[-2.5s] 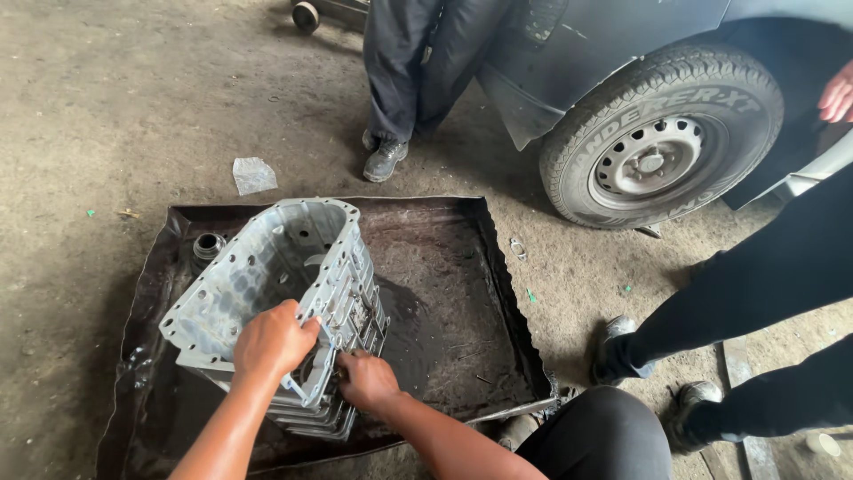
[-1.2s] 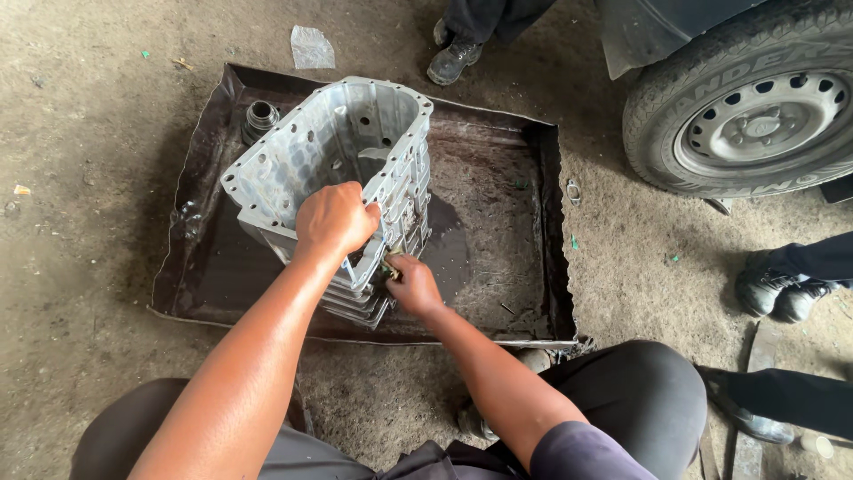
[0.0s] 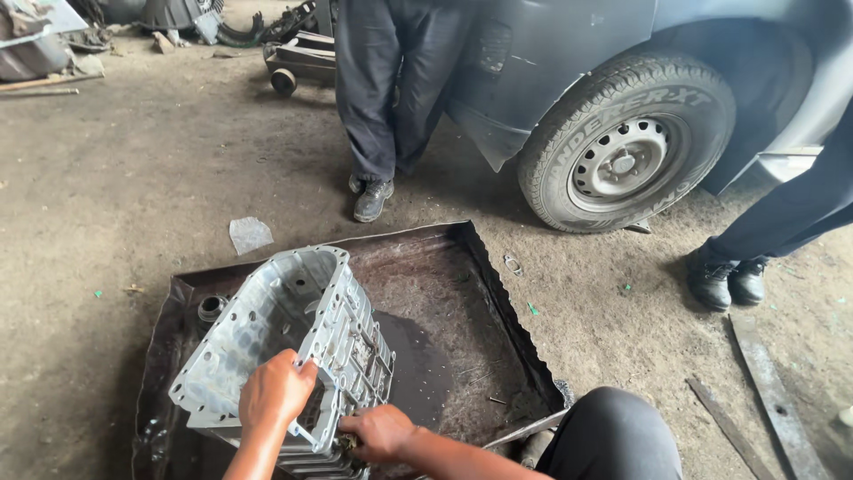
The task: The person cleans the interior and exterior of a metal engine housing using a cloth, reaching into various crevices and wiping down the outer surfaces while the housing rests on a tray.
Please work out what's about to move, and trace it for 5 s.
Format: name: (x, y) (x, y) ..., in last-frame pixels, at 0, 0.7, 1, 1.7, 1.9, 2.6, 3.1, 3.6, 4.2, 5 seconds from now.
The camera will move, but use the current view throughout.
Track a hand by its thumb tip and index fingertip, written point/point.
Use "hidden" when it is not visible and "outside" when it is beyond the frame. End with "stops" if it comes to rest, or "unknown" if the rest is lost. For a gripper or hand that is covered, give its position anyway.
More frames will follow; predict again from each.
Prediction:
silver metal engine housing: (293, 353) (306, 358) (308, 359) (301, 358) (298, 358) (289, 350) (294, 338) (306, 329) (309, 322) (303, 327)
dirty olive cleaning cloth: (348, 444) (356, 448) (362, 438) (359, 450) (357, 449) (385, 430) (421, 431) (418, 420) (410, 438) (388, 400)
right hand: (357, 453)/(345, 433) (366, 457)/(351, 436) (378, 456)/(352, 433) (369, 458)/(346, 431) (371, 452)/(350, 433) (389, 433)/(383, 420) (416, 417)/(421, 421) (418, 450)/(419, 450) (405, 428)/(402, 419) (394, 395)/(387, 387)

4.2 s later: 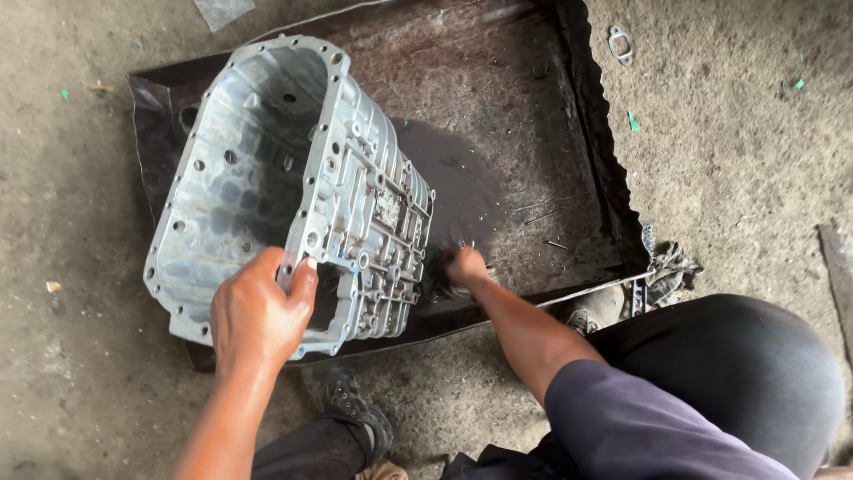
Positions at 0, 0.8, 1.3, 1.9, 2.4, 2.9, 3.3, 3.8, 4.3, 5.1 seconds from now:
silver metal engine housing: (293, 193) (285, 202) (283, 196) (275, 205) (263, 210) (258, 214) (260, 216) (262, 226) (277, 222) (263, 245)
dirty olive cleaning cloth: (453, 272) (427, 243) (421, 251) (433, 233) (429, 242) (427, 254) (432, 258) (439, 253) (444, 256) (434, 258)
left hand: (310, 264)/(290, 264) (308, 264)/(291, 266) (308, 264)/(291, 264) (310, 265)/(293, 265) (311, 266)/(288, 276) (308, 264)/(284, 280) (308, 265)/(284, 281) (308, 276)/(291, 285) (315, 265)/(295, 270) (304, 279)/(286, 286)
right hand: (448, 263)/(445, 251) (435, 238)/(427, 227) (429, 254)/(421, 246) (441, 231)/(445, 216) (439, 239)/(432, 226) (437, 255)/(423, 236) (440, 250)/(428, 239) (434, 241)/(430, 234) (431, 228)/(428, 215) (416, 238)/(414, 226)

